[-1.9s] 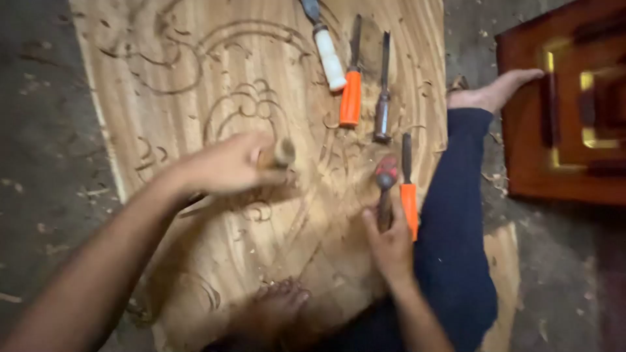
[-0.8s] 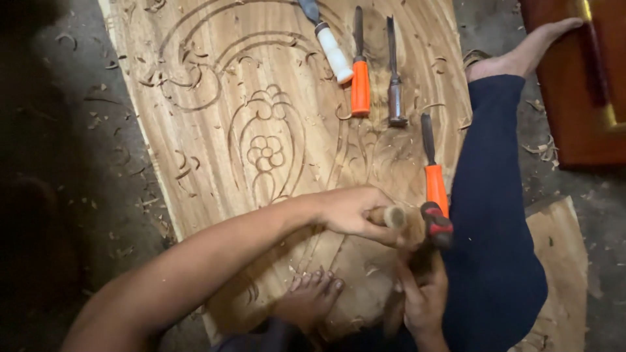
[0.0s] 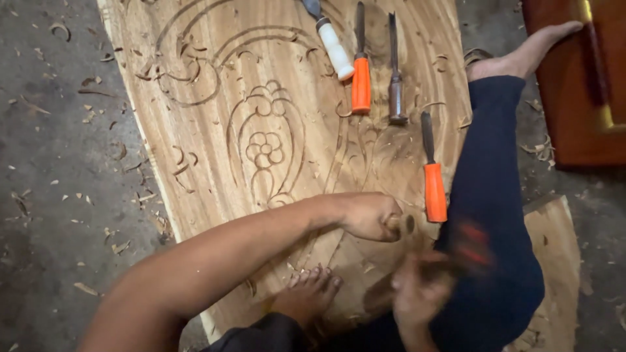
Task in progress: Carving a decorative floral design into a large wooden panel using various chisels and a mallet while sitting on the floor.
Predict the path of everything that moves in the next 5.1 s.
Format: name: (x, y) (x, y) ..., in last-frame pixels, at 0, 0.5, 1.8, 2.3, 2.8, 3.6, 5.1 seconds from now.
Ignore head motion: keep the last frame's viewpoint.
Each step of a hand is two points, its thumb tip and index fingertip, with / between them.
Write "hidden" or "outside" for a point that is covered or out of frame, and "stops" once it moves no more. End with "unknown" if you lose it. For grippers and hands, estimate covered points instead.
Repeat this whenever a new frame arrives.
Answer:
red and black ball-peen hammer with wooden handle: (435, 269) (435, 243) (411, 180) (422, 145) (376, 138) (400, 94) (309, 139)
narrow chisel with light wooden handle: (379, 223) (372, 204) (338, 172) (332, 158) (304, 160) (291, 159) (265, 184)
left hand: (391, 238)/(385, 232) (387, 216)/(385, 214) (358, 167)/(363, 166) (352, 154)/(355, 149) (332, 144)/(336, 138) (317, 134)/(314, 135) (284, 142)/(282, 145)
right hand: (410, 259)/(416, 267) (410, 245)/(421, 239) (398, 189)/(407, 168) (395, 159)/(406, 144) (375, 159)/(378, 149) (373, 109)/(385, 102) (321, 158)/(311, 133)

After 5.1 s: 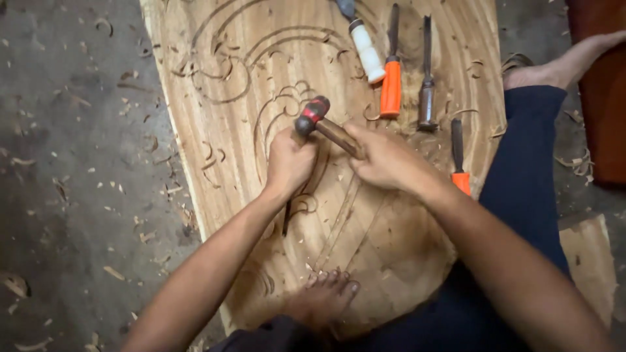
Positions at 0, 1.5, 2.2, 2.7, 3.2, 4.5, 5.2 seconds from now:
red and black ball-peen hammer with wooden handle: (342, 139) (366, 177) (369, 174) (367, 178) (161, 259) (130, 197) (120, 154)
narrow chisel with light wooden handle: (292, 181) (142, 226) (168, 213) (173, 232) (188, 247) (159, 224) (193, 177)
left hand: (315, 139)/(312, 143) (342, 297)/(342, 277) (110, 209)/(120, 217) (128, 239)/(134, 248) (163, 244)/(162, 251) (132, 211)/(133, 195) (163, 153)/(166, 152)
right hand: (352, 159)/(344, 133) (357, 191)/(370, 175) (359, 189)/(374, 172) (357, 194)/(366, 175) (172, 255)/(140, 230) (118, 193)/(120, 189) (81, 161)/(94, 148)

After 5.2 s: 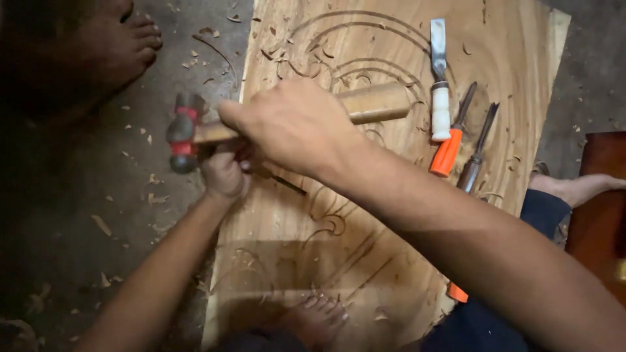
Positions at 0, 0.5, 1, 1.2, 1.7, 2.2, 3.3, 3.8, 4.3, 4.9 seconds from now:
red and black ball-peen hammer with wooden handle: (249, 125) (263, 90) (294, 46) (312, 74) (342, 31) (352, 89) (364, 65) (403, 170) (412, 278) (466, 279)
narrow chisel with light wooden handle: (249, 166) (264, 151) (276, 142) (282, 148) (300, 140) (311, 146) (320, 144) (309, 158) (407, 225) (402, 226)
left hand: (232, 135)/(236, 134) (260, 113)/(253, 118) (284, 102)/(273, 105) (289, 104)/(280, 107) (317, 102)/(306, 99) (332, 105)/(328, 106) (348, 105)/(347, 108) (369, 128)/(363, 133) (441, 257)/(424, 243) (425, 251)/(430, 244)
right hand: (216, 118)/(229, 111) (271, 91)/(267, 81) (305, 61)/(287, 11) (325, 79)/(314, 71) (351, 56)/(337, 18) (367, 100)/(358, 83) (368, 90)/(369, 75) (385, 180)/(399, 152) (395, 276)/(398, 268) (440, 268)/(453, 267)

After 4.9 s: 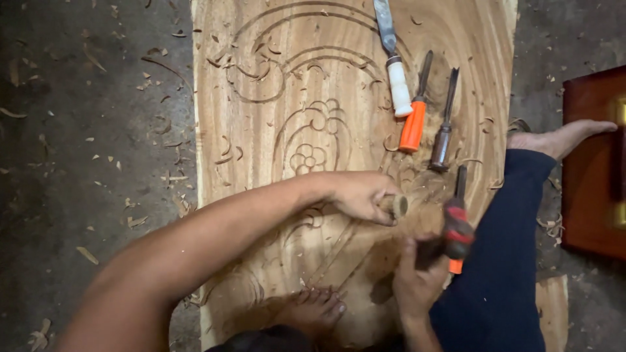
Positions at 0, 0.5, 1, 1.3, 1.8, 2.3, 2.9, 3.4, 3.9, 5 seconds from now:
red and black ball-peen hammer with wooden handle: (435, 248) (436, 215) (410, 180) (405, 161) (419, 118) (379, 89) (325, 79) (279, 47) (259, 89) (329, 187)
narrow chisel with light wooden handle: (367, 205) (370, 186) (361, 165) (345, 154) (330, 138) (296, 140) (265, 133) (250, 139) (227, 162) (169, 199)
left hand: (390, 226)/(395, 219) (386, 202)/(406, 182) (375, 174)/(391, 169) (370, 156)/(377, 149) (357, 128)/(363, 118) (331, 104)/(334, 93) (289, 89)/(286, 74) (254, 84)/(250, 77) (223, 107)/(219, 112) (223, 174)/(226, 180)
right hand: (410, 241)/(422, 239) (416, 209)/(423, 206) (399, 188)/(414, 168) (396, 171)/(403, 160) (396, 126)/(409, 98) (373, 108)/(380, 93) (343, 90)/(335, 76) (277, 67)/(273, 47) (277, 96)/(262, 81) (325, 199)/(333, 182)

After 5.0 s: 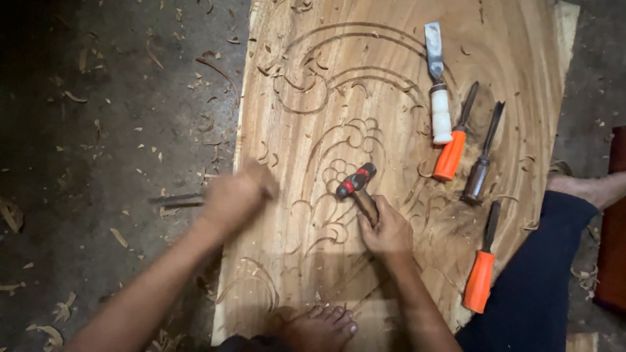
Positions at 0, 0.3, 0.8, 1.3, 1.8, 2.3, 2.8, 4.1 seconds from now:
red and black ball-peen hammer with wooden handle: (366, 204) (368, 206) (366, 206) (368, 204) (344, 169) (210, 124) (262, 109) (321, 55)
narrow chisel with light wooden handle: (215, 198) (224, 179) (240, 200) (240, 217) (244, 198) (242, 180) (254, 178) (287, 169)
left hand: (267, 179)/(270, 185) (251, 170)/(245, 175) (207, 162)/(206, 174) (211, 195)/(219, 205) (217, 157)/(215, 171) (228, 139)/(224, 155) (239, 127)/(234, 127) (296, 122)/(293, 128)
right hand: (360, 215)/(370, 199) (362, 214)/(373, 200) (360, 213)/(371, 198) (361, 212)/(373, 197) (338, 182)/(325, 142) (234, 129)/(215, 119) (260, 111)/(253, 103) (322, 75)/(317, 51)

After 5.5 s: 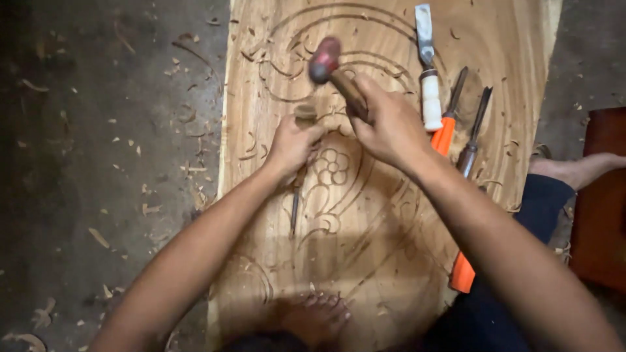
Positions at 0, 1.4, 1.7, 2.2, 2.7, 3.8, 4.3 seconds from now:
red and black ball-peen hammer with wooden handle: (350, 94) (369, 211) (365, 210) (367, 211) (366, 210) (201, 266) (206, 247)
narrow chisel with light wooden handle: (299, 171) (226, 252) (229, 257) (234, 265) (237, 264) hidden hidden
left hand: (324, 129)/(321, 134) (171, 265)/(183, 278) (186, 276)/(193, 282) (198, 296)/(210, 298) (198, 294)/(211, 293) unknown
right hand: (351, 112)/(356, 98) (369, 222)/(369, 204) (366, 223)/(370, 202) (368, 223)/(370, 205) (367, 221)/(370, 204) (185, 321)/(177, 314) (194, 304)/(182, 289)

